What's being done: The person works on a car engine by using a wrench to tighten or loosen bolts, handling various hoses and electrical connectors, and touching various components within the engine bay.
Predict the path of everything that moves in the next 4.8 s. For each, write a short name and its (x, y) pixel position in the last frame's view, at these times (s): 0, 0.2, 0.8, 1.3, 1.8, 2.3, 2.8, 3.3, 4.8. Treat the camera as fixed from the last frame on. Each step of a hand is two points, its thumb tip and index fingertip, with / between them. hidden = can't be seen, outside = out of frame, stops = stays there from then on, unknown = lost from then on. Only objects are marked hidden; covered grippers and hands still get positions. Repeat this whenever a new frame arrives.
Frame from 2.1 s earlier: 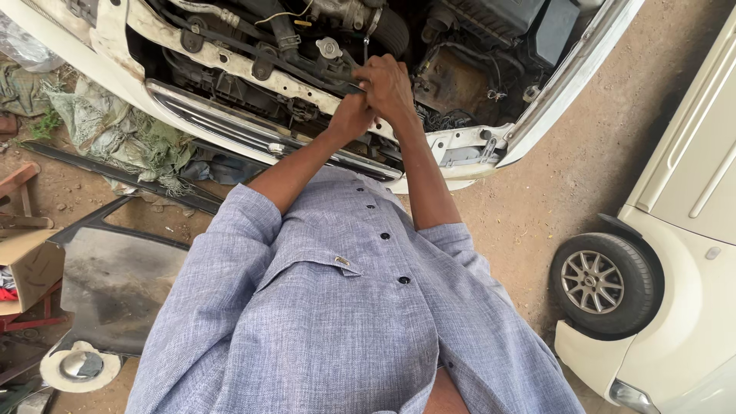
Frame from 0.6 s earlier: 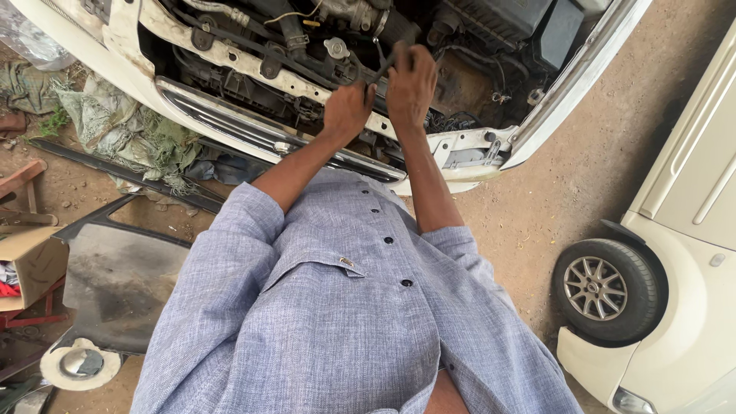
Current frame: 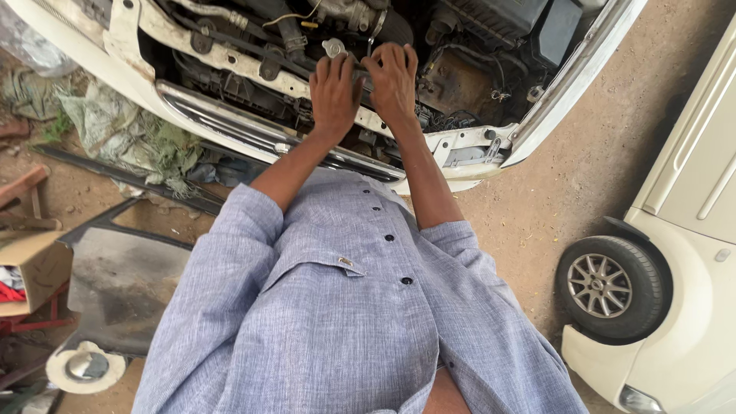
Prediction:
T-handle socket wrench: (369, 55) (387, 71) (370, 72) (364, 53) (374, 62) (378, 59) (376, 66) (384, 73) (379, 64)
left hand: (359, 81)/(349, 59) (360, 64)/(349, 67) (364, 84)/(362, 67) (371, 79)/(366, 87) (369, 93)/(363, 72) (383, 97)/(381, 83) (333, 99)/(338, 99) (305, 52)/(306, 38) (296, 58)/(294, 66)
right hand: (381, 74)/(367, 63) (382, 68)/(395, 72) (375, 72)/(366, 57) (367, 66)/(388, 44) (382, 75)/(374, 74) (377, 74)/(382, 64) (384, 83)/(379, 73) (386, 85)/(391, 78) (381, 87)/(388, 76)

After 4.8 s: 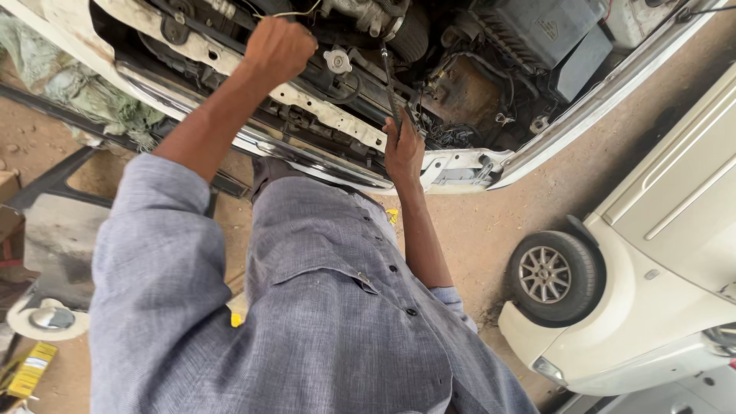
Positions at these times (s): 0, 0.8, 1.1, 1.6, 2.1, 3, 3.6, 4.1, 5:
T-handle socket wrench: (391, 92) (393, 94) (394, 95) (392, 95) (391, 96) (400, 92) (417, 189) (409, 228) (319, 120)
chrome front grille: (259, 143) (259, 143) (259, 143) (259, 143) (259, 143) (259, 143) (259, 143) (270, 166) (231, 154)
left hand: (294, 49)/(290, 57) (303, 32)/(304, 35) (298, 36)/(295, 39) (294, 34)/(294, 34) (299, 44)/(294, 39) (253, 174)/(256, 168) (273, 131)/(282, 134) (277, 150)/(285, 160) (150, 116)/(167, 117)
right hand: (389, 120)/(398, 106) (392, 121)/(398, 108) (391, 120)/(396, 111) (393, 121)/(398, 110) (391, 122)/(399, 110) (417, 108)/(414, 102) (398, 198)/(390, 188) (390, 235)/(383, 225) (291, 128)/(294, 116)

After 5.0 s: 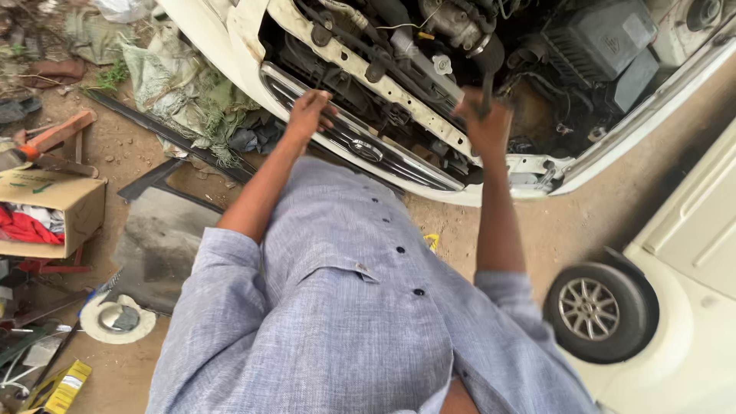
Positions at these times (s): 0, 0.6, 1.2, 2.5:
T-handle socket wrench: (486, 94) outside outside (412, 41)
left hand: (323, 92)/(329, 97) (248, 74)/(256, 78) (281, 69)/(287, 73) (296, 66)/(297, 68)
right hand: (459, 101)/(461, 93) outside outside (409, 66)/(406, 66)

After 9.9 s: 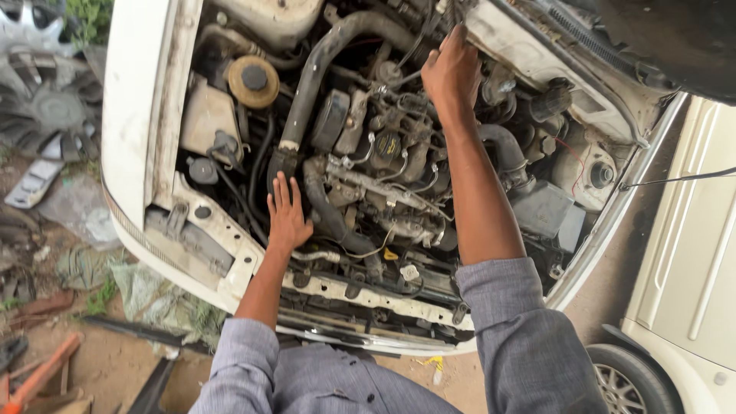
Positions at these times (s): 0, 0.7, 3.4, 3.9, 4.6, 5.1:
T-handle socket wrench: (458, 34) (475, 38) hidden hidden (541, 113) (547, 114)
right hand: (436, 51)/(453, 38) (428, 56)/(445, 41) (406, 80)/(395, 65) unknown

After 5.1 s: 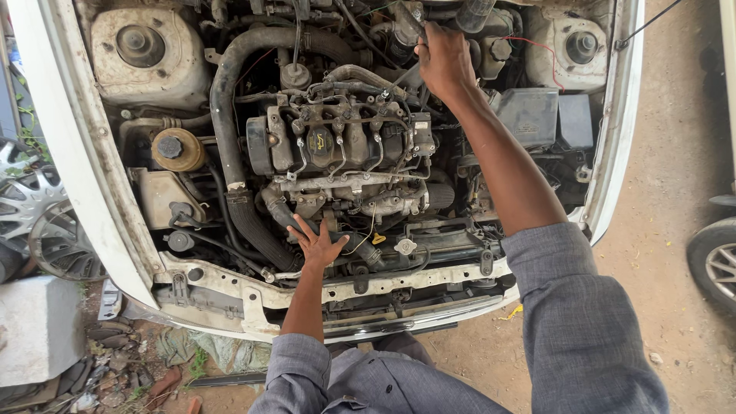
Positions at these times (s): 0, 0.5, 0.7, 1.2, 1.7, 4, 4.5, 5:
T-handle socket wrench: (414, 25) (433, 32) (422, 26) (428, 33) (429, 26) (422, 45) (419, 52) (415, 60)
left hand: (349, 240)/(324, 218) (348, 241)/(323, 220) (347, 241)/(322, 221) (346, 234)/(317, 216) (440, 33)/(419, 21) (428, 63)/(411, 50) (429, 180)/(424, 168) (337, 248)/(307, 230)
right hand: (417, 44)/(425, 45) (428, 59)/(436, 49) (413, 58)/(424, 28) (395, 49)/(408, 24) (398, 56)/(412, 50) unknown

